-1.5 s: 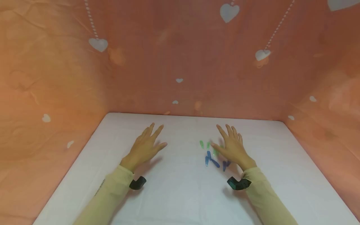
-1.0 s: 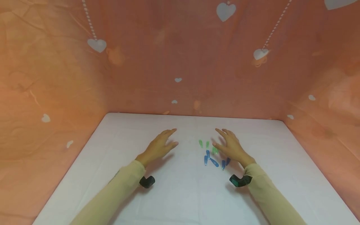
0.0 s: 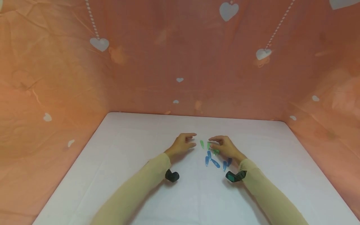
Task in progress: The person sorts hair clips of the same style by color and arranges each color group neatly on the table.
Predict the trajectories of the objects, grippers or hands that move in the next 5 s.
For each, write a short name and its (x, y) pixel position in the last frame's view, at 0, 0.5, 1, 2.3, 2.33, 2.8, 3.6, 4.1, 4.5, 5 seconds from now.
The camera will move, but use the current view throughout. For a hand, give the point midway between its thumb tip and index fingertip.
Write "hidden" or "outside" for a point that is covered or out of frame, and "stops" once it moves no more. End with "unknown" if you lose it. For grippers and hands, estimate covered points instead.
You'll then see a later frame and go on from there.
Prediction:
green hair clip: (202, 144) (202, 144) (202, 144) (202, 141) (202, 140) (193, 133) (175, 130) (167, 132) (163, 134) (160, 137)
left hand: (194, 140) (200, 142) (203, 143) (201, 141) (201, 140) (193, 133) (175, 130) (166, 132) (162, 135) (158, 138)

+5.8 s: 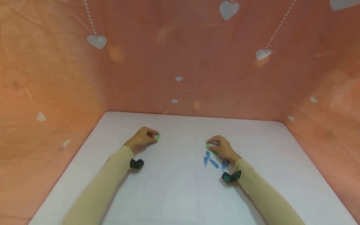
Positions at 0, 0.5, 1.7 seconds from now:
green hair clip: (207, 146) (207, 146) (200, 140)
right hand: (205, 145) (205, 145) (198, 140)

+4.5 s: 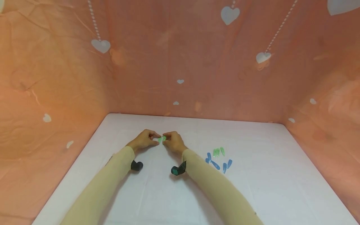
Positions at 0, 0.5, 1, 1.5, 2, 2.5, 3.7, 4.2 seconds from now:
right hand: (161, 139) (161, 141) (161, 140) (161, 140) (163, 139) (172, 136) (216, 141) (221, 149)

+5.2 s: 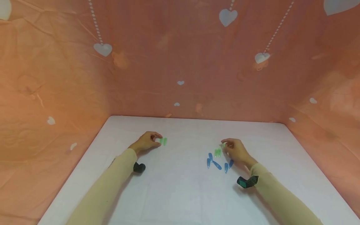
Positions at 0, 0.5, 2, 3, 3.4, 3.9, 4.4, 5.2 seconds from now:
green hair clip: (223, 146) (216, 139) (186, 136) (173, 140) (170, 140) stops
right hand: (221, 145) (212, 139) (183, 136) (170, 139) (167, 140) stops

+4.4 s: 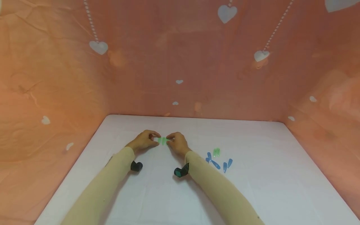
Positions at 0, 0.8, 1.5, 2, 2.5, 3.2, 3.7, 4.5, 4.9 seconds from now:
right hand: (165, 141) (166, 139) (172, 136) (187, 135) (201, 137) (214, 143) (219, 148) (214, 152) (214, 152)

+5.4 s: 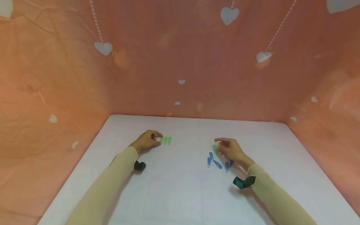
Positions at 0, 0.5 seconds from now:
green hair clip: (217, 144) (206, 138)
right hand: (215, 144) (203, 138)

